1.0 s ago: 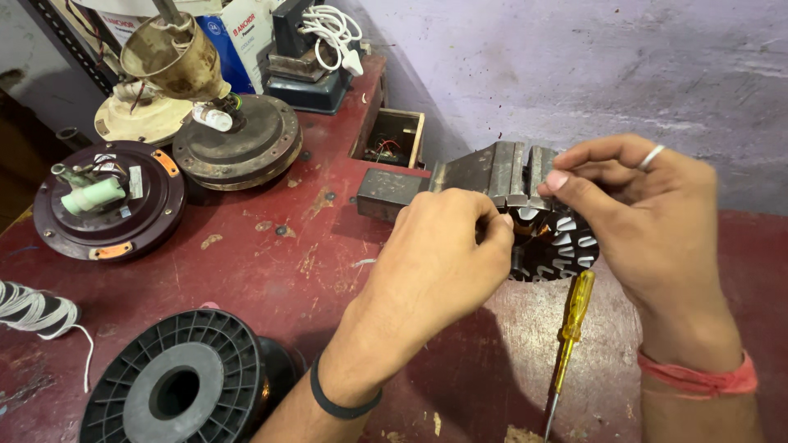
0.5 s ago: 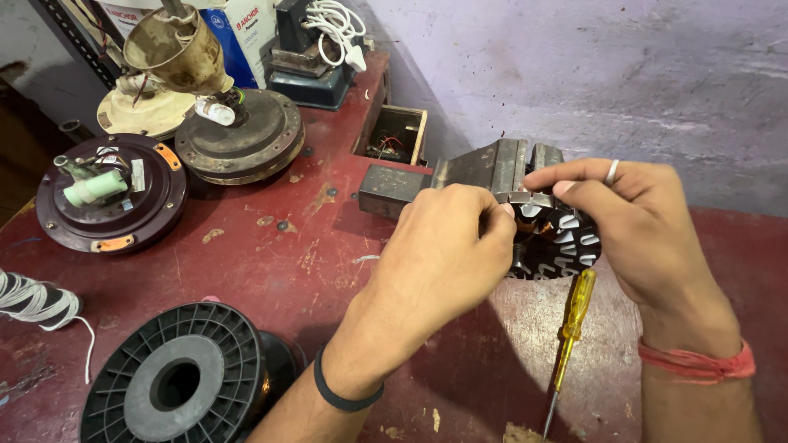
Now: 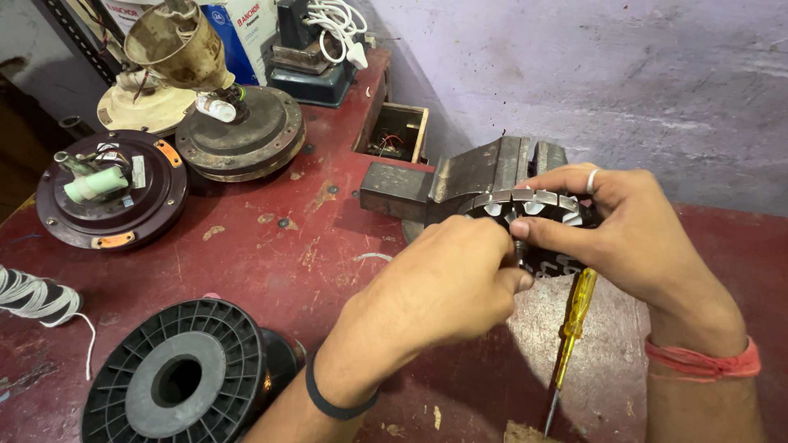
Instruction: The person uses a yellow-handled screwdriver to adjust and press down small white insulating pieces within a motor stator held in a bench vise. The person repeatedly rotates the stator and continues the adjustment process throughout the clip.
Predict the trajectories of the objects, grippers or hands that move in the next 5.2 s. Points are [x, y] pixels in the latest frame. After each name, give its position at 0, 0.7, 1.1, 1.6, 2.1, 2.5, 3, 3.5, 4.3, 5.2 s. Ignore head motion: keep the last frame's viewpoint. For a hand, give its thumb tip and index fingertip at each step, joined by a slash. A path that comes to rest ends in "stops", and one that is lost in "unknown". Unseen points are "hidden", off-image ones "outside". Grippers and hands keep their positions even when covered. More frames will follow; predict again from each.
thin copper winding wire: [522, 256] [533, 282] [542, 289] [545, 266] [533, 274] [550, 241] [530, 205] [521, 207] [515, 212] [519, 219]
left hand: [528, 281]/[506, 281] [524, 429]/[527, 428] outside outside [475, 248]/[482, 248] [533, 243]/[529, 242] [515, 212]/[496, 236] [510, 210]/[492, 235] [513, 220]/[494, 246] [518, 226]/[496, 260]
right hand: [523, 229]/[520, 198] [528, 245]/[531, 216] [526, 240]/[519, 187] [573, 244]/[587, 237] [563, 310]/[558, 301] [580, 229]/[571, 216] [562, 181]/[567, 168] [540, 212]/[539, 188] [532, 218]/[538, 183] [538, 224]/[526, 192]

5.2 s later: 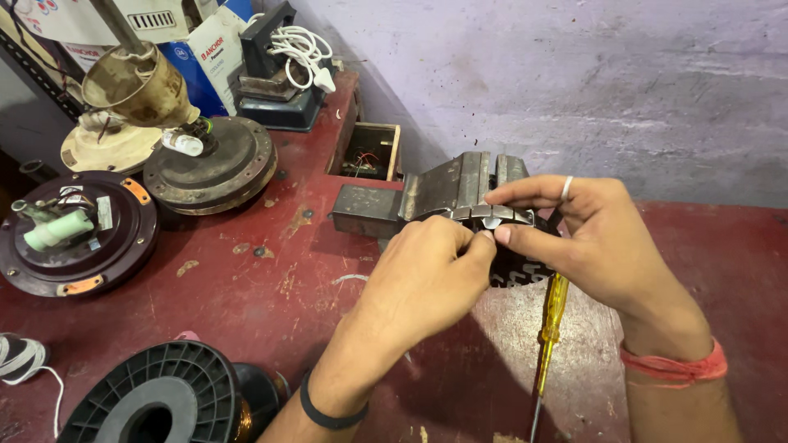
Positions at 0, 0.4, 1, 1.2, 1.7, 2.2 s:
thin copper winding wire: [485, 230] [481, 233] [493, 279] [495, 285] [493, 287] [497, 295]
left hand: [483, 238]/[467, 271] [484, 244]/[468, 274] [486, 333]/[474, 340] [495, 365]/[483, 365] [481, 378]/[490, 377] [477, 426]/[489, 415]
right hand: [504, 233]/[490, 203] [503, 236]/[489, 207] [493, 254]/[501, 224] [492, 253]/[499, 222] [491, 246]/[506, 212] [511, 270]/[524, 280]

